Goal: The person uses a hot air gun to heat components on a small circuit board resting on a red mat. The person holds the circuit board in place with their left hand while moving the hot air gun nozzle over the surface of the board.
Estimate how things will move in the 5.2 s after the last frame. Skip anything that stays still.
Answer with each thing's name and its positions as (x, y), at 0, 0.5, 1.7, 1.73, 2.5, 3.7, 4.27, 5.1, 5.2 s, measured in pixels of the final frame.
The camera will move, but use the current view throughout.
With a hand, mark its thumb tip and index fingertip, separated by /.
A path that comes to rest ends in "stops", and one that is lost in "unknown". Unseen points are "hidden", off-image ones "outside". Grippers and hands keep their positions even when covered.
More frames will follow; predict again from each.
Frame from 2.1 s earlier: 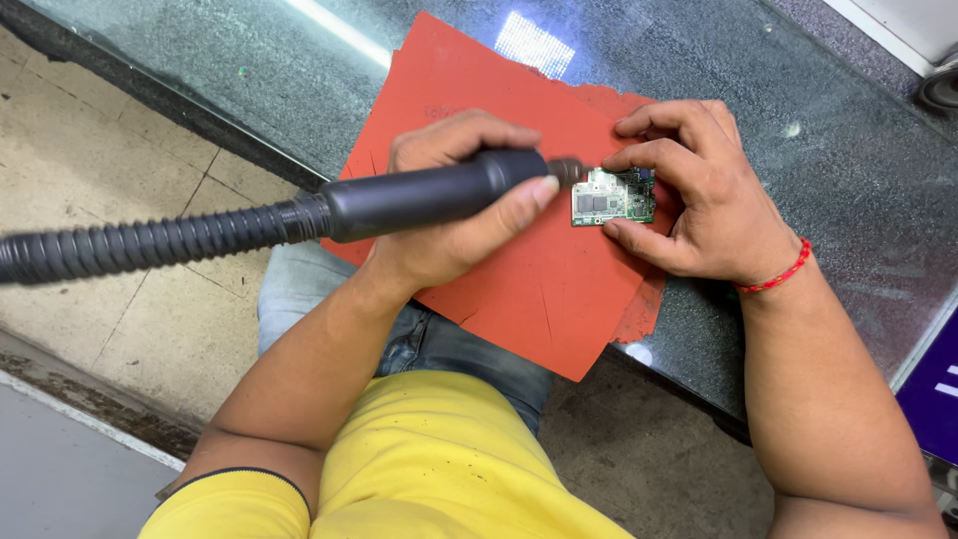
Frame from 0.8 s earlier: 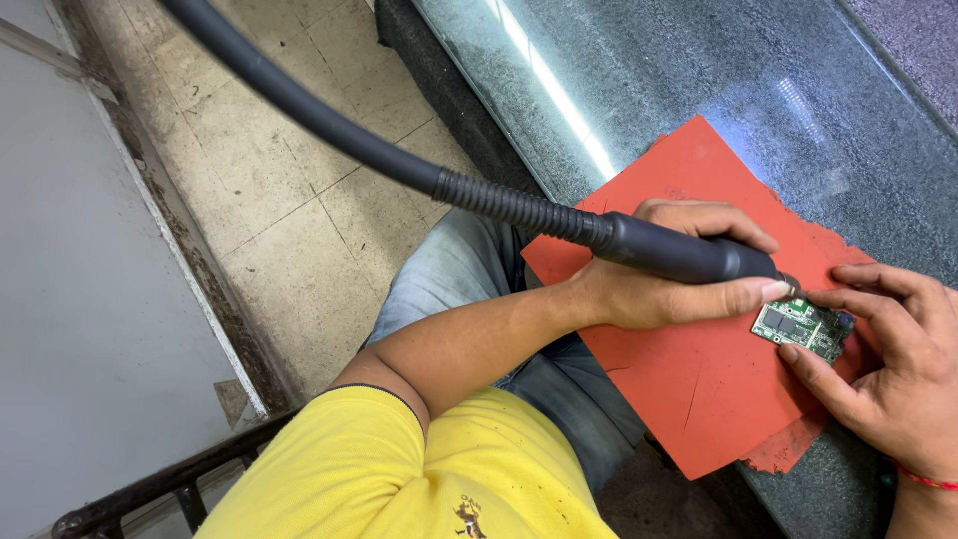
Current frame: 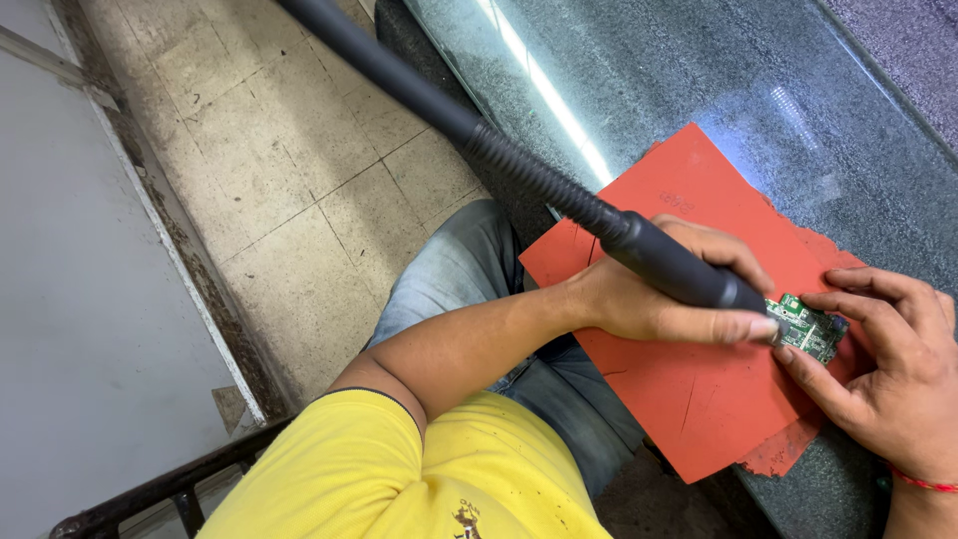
black hot air gun: (686, 274) (679, 262) (627, 251) (629, 257) (629, 247) (630, 273) (661, 292) (657, 271) (654, 273)
small green circuit board: (802, 328) (801, 327) (754, 320) (755, 321) (748, 317) (750, 311) (769, 324) (780, 324) (766, 322)
left hand: (756, 337)/(767, 294) (755, 307)/(759, 274) (710, 296)/(715, 264) (711, 300)/(714, 268) (720, 292)/(713, 256) (713, 315)/(711, 277) (724, 348)/(740, 302) (726, 310)/(735, 273) (720, 321)/(729, 282)
right hand: (786, 349)/(822, 310) (789, 349)/(824, 308) (743, 346)/(767, 296) (744, 347)/(766, 296) (738, 344)/(766, 292) (748, 340)/(775, 291) (757, 351)/(776, 300) (767, 343)/(790, 297) (761, 343)/(783, 295)

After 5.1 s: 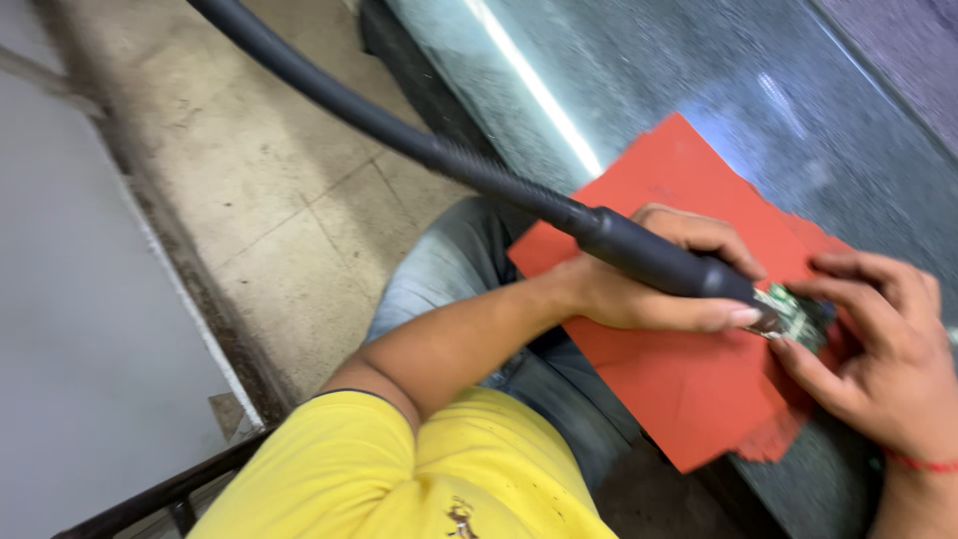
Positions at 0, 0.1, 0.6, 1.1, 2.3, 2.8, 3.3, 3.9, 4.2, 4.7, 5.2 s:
black hot air gun: (671, 266) (668, 269) (641, 248) (636, 253) (644, 251) (645, 268) (642, 265) (640, 253) (648, 248) (651, 267) (657, 281)
small green circuit board: (795, 316) (781, 315) (768, 302) (765, 301) (765, 303) (766, 300) (765, 299) (768, 316) (766, 320) stops
left hand: (745, 309)/(754, 270) (738, 321)/(748, 279) (724, 298)/(721, 266) (725, 291)/(727, 253) (725, 313)/(728, 274) (723, 323)/(727, 281) (728, 308)/(727, 263) (724, 325)/(725, 282) (728, 312)/(731, 273) (712, 329)/(721, 287) (721, 335)/(732, 292)
right hand: (781, 335)/(807, 289) (775, 336)/(800, 287) (759, 328)/(781, 278) (757, 325)/(781, 276) (756, 326)/(779, 277) (755, 323)/(780, 274) (754, 323)/(779, 275) (761, 343)/(779, 289) (757, 343)/(786, 294) (758, 351)/(787, 304) (757, 354)/(783, 303)

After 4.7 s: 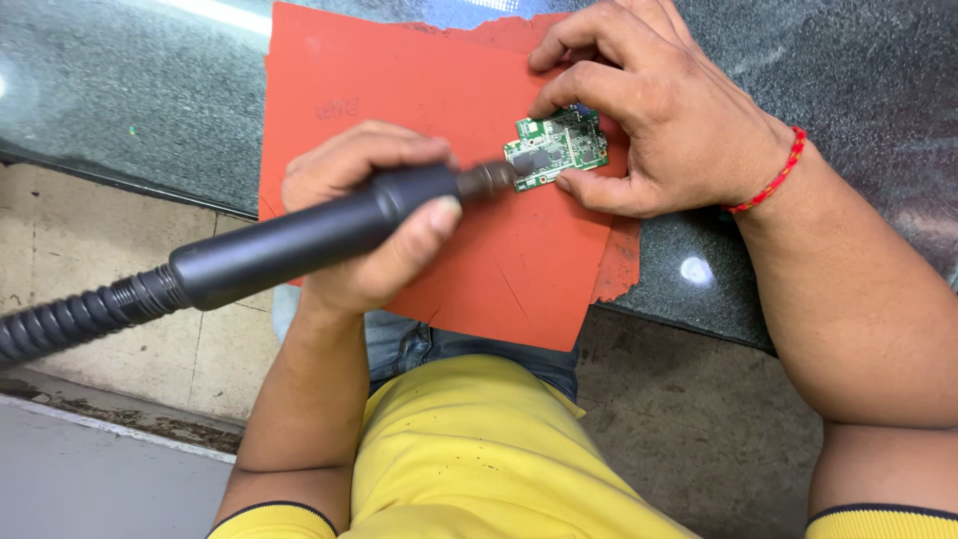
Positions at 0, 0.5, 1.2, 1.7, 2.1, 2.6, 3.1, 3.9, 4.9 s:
black hot air gun: (332, 231) (348, 242) (340, 220) (345, 220) (348, 230) (341, 213) (333, 210) (336, 210) (369, 244)
left hand: (460, 230)/(444, 171) (465, 234)/(453, 171) (449, 189)/(423, 138) (469, 213)/(447, 149) (457, 201)/(430, 140) (444, 175)/(418, 123) (443, 175)/(417, 123) (441, 176)/(416, 124) (476, 234)/(455, 160)

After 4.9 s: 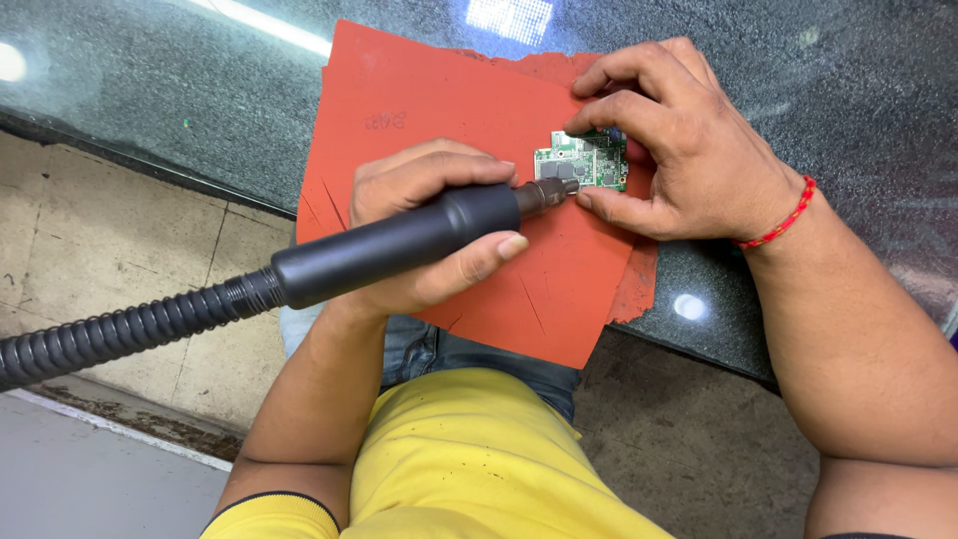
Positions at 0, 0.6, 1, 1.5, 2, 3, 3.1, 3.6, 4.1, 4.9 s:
black hot air gun: (413, 241) (414, 240) (418, 233) (421, 242) (411, 225) (379, 223) (369, 214) (399, 240) (396, 228) (382, 214)
small green circuit board: (582, 163) (579, 164) (575, 173) (572, 173) (568, 181) (583, 187) (582, 184) (587, 183) (596, 176) (597, 175)
left hand: (514, 240)/(499, 171) (516, 258)/(511, 185) (522, 243)/(510, 172) (522, 259)/(516, 183) (510, 211)/(490, 138) (492, 236)/(493, 182) (472, 188)/(459, 144) (505, 248)/(500, 188) (486, 201)/(467, 150) (500, 202)/(480, 152)
right hand: (589, 197)/(585, 129) (595, 199)/(578, 126) (594, 205)/(590, 135) (594, 210)/(577, 147) (590, 211)/(575, 145) (583, 233)/(570, 154) (582, 224)/(574, 153) (586, 220)/(570, 154) (602, 211)/(588, 143) (601, 210)/(591, 145)

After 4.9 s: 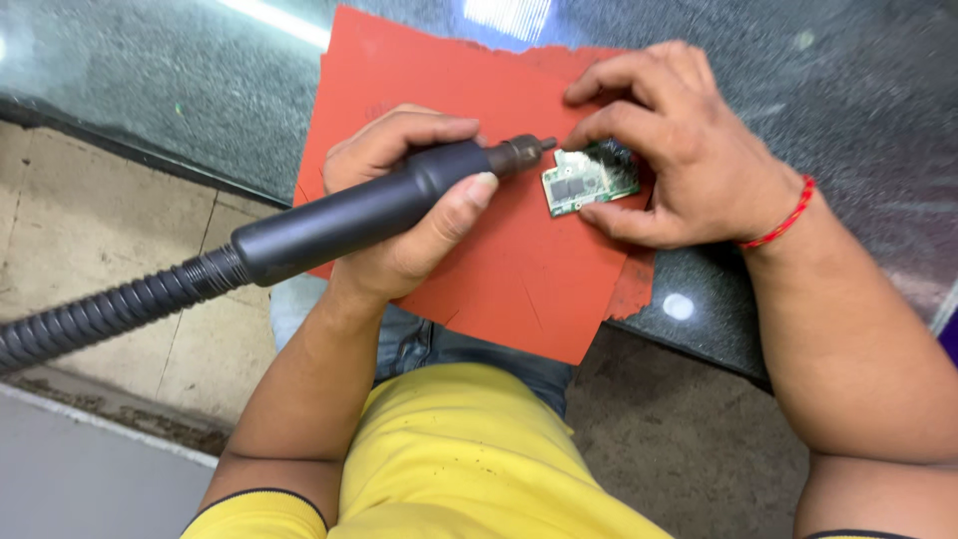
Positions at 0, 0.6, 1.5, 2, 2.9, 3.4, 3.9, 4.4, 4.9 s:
black hot air gun: (380, 207) (415, 201) (429, 182) (402, 237) (370, 227) (381, 243) (377, 228) (353, 221) (377, 241)
small green circuit board: (590, 178) (597, 183) (615, 149) (573, 175) (560, 178) (565, 182) (559, 174) (562, 175) (562, 165)
left hand: (499, 199)/(479, 149) (508, 200)/(489, 148) (513, 206)/(499, 156) (494, 254)/(481, 196) (478, 219)/(461, 163) (479, 244)/(470, 187) (483, 216)/(462, 161) (471, 221)/(459, 168) (481, 229)/(459, 170)
right hand: (592, 212)/(584, 148) (604, 210)/(597, 138) (624, 176)/(620, 109) (584, 205)/(570, 134) (571, 214)/(557, 143) (579, 215)/(561, 147) (568, 212)/(561, 142) (579, 206)/(564, 139) (573, 197)/(566, 130)

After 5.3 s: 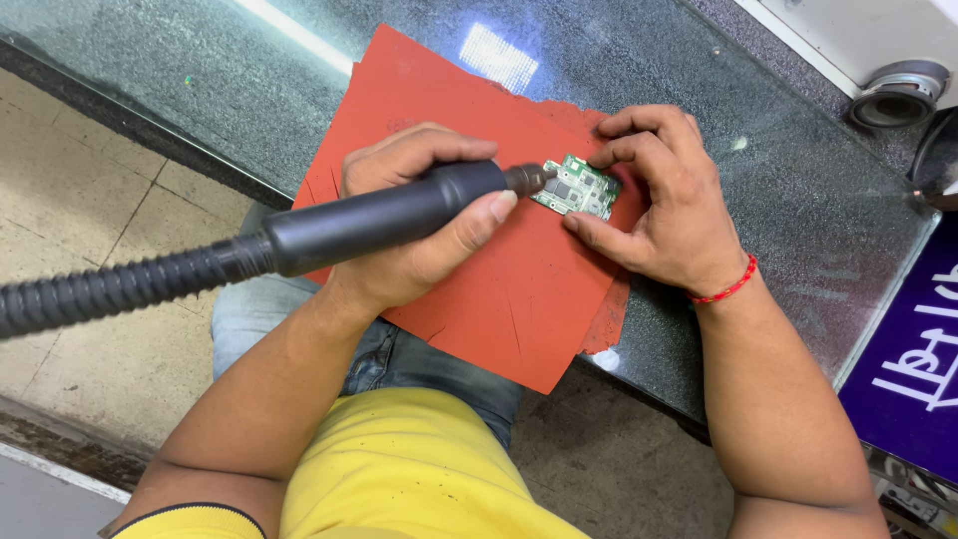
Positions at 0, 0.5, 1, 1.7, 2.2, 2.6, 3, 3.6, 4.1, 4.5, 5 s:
black hot air gun: (401, 213) (425, 234) (428, 236) (417, 236) (418, 234) (414, 232) (420, 241) (416, 240) (416, 232) (411, 216) (420, 226)
small green circuit board: (576, 190) (578, 201) (585, 209) (584, 210) (585, 208) (583, 209) (583, 210) (582, 211) (583, 195) (584, 198) (586, 212)
left hand: (511, 212)/(493, 161) (527, 244)/(513, 188) (522, 250)/(513, 194) (525, 255)/(515, 198) (525, 250)/(509, 195) (517, 239)/(506, 187) (524, 255)/(512, 196) (523, 253)/(507, 202) (520, 233)/(503, 187) (513, 221)/(496, 175) (527, 237)/(515, 184)
right hand: (571, 220)/(600, 161) (570, 236)/(569, 166) (595, 237)/(568, 180) (585, 239)/(568, 177) (586, 236)/(567, 178) (585, 238)/(569, 179) (583, 237)/(567, 178) (583, 237)/(568, 177) (578, 226)/(580, 167) (577, 222)/(581, 164) (585, 239)/(577, 178)

